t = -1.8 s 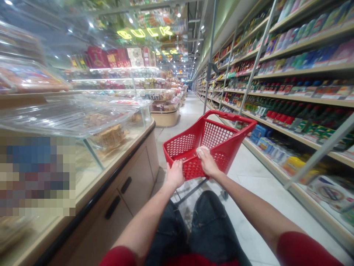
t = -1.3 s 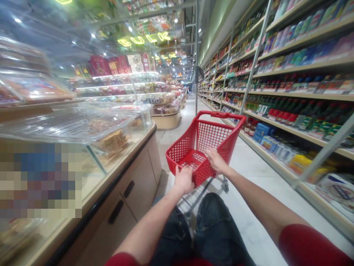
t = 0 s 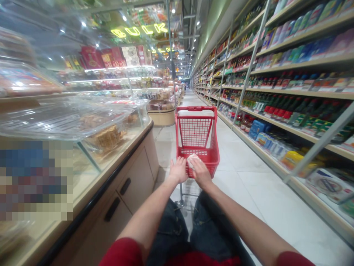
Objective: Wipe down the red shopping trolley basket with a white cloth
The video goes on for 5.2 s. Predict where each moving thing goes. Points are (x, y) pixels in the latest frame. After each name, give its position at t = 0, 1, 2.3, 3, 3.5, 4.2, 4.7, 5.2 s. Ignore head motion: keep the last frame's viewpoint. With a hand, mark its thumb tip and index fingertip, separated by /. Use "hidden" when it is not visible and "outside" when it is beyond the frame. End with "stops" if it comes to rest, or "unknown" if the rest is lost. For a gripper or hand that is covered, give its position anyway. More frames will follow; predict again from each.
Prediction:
white cloth: (192, 159) (185, 160) (186, 159) (199, 162) (189, 162) (202, 164) (196, 164) (182, 160)
left hand: (187, 174)/(187, 159) (191, 156)/(192, 156) (182, 162)/(185, 158) (201, 172)/(200, 168) (191, 164)/(192, 161) (201, 168)/(204, 163) (195, 166)/(198, 162) (181, 161)/(184, 158)
right hand: (196, 170)/(189, 160) (189, 160)/(191, 156) (209, 175)/(202, 164) (208, 176)/(207, 163) (214, 171)/(213, 158) (210, 173)/(209, 160) (206, 170)/(204, 160) (202, 167)/(202, 158)

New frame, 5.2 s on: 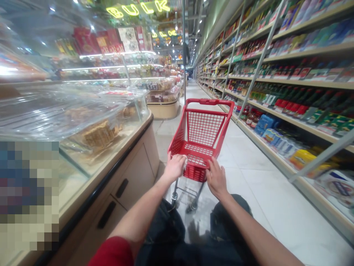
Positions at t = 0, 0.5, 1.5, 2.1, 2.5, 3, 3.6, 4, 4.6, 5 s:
red shopping trolley: (199, 139) (197, 137) (203, 143) (204, 143) (202, 146) (205, 151) (204, 155) stops
white cloth: (185, 161) (191, 157) (210, 172) (221, 168) (224, 174) (200, 153) (177, 146) (175, 146) (178, 148) (179, 149)
left hand: (184, 162)/(188, 159) (191, 162)/(194, 161) (210, 175)/(213, 170) (221, 165)/(223, 161) (223, 170)/(224, 167) (199, 154)/(202, 150) (177, 148)/(180, 140) (175, 147)/(179, 140) (178, 147)/(180, 140) (180, 147)/(182, 141)
right hand: (208, 170)/(208, 160) (216, 164)/(215, 154) (219, 174)/(213, 169) (231, 174)/(228, 165) (237, 181)/(236, 172) (255, 175)/(249, 169) (228, 170)/(226, 158) (227, 172)/(225, 159) (227, 174)/(225, 160) (229, 175)/(226, 161)

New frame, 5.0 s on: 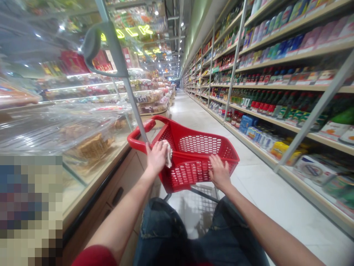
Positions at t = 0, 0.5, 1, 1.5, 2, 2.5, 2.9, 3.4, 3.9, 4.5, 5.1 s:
white cloth: (168, 152) (173, 150) (187, 148) (198, 152) (211, 153) (209, 154) (209, 152) (209, 152) (213, 152) (196, 152) (168, 149)
left hand: (168, 150)/(170, 145) (171, 155)/(172, 145) (165, 161)/(166, 147) (168, 162)/(167, 147) (168, 162)/(168, 147) (171, 163)/(170, 148) unknown
right hand: (213, 170)/(210, 158) (172, 157)/(172, 148) (189, 156)/(183, 147) (200, 161)/(196, 152) (212, 162)/(209, 152) (211, 161)/(209, 152) (211, 159)/(209, 151) (211, 160)/(209, 150) (214, 159)/(213, 150) (197, 160)/(195, 150) (173, 157)/(168, 146)

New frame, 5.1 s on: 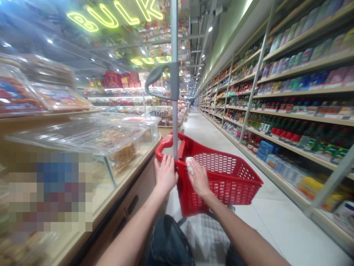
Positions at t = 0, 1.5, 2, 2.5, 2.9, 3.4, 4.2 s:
white cloth: (190, 164) (178, 174) (182, 175) (179, 181) (177, 162) (182, 169) (194, 182)
left hand: (175, 171)/(174, 158) (171, 189)/(171, 172) (175, 188)/(173, 178) (182, 185)/(184, 181) (172, 183)/(170, 177) (175, 193)/(172, 179) (188, 198)/(190, 180)
right hand: (194, 173)/(190, 162) (183, 186)/(175, 179) (190, 181)/(186, 167) (182, 198)/(178, 184) (181, 172)/(174, 165) (186, 178)/(179, 170) (198, 191)/(191, 185)

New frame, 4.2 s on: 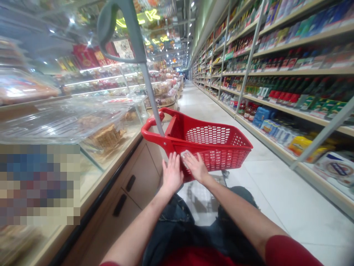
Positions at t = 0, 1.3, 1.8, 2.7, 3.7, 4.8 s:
white cloth: (185, 157) (212, 160) (219, 158) (237, 150) (249, 150) (219, 156)
left hand: (179, 172)/(179, 156) (205, 169)/(208, 155) (213, 167)/(217, 155) (229, 163)/(235, 151) unknown
right hand: (188, 164)/(182, 159) (215, 167)/(209, 160) (221, 166)/(216, 159) (238, 158)/(235, 149) (252, 159)/(250, 147) (223, 166)/(220, 154)

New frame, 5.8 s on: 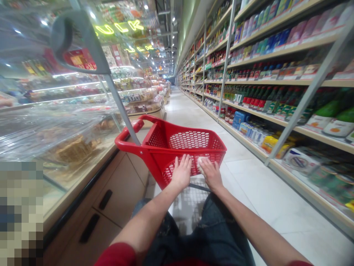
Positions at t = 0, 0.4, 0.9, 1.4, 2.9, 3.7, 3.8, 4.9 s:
white cloth: (201, 163) (191, 167) (185, 166) (178, 164) (144, 157) (145, 149) (154, 150) (163, 147)
left hand: (188, 172)/(192, 159) (181, 173)/(184, 160) (173, 172)/(175, 159) (163, 172)/(166, 158) (135, 175)/(137, 158) (131, 157)/(130, 142) (135, 153)/(134, 142) (151, 154)/(149, 144)
right hand: (204, 169)/(199, 162) (193, 172)/(188, 166) (187, 171)/(181, 165) (179, 170)/(174, 163) (150, 164)/(140, 157) (154, 155)/(144, 146) (163, 155)/(153, 146) (168, 152)/(161, 142)

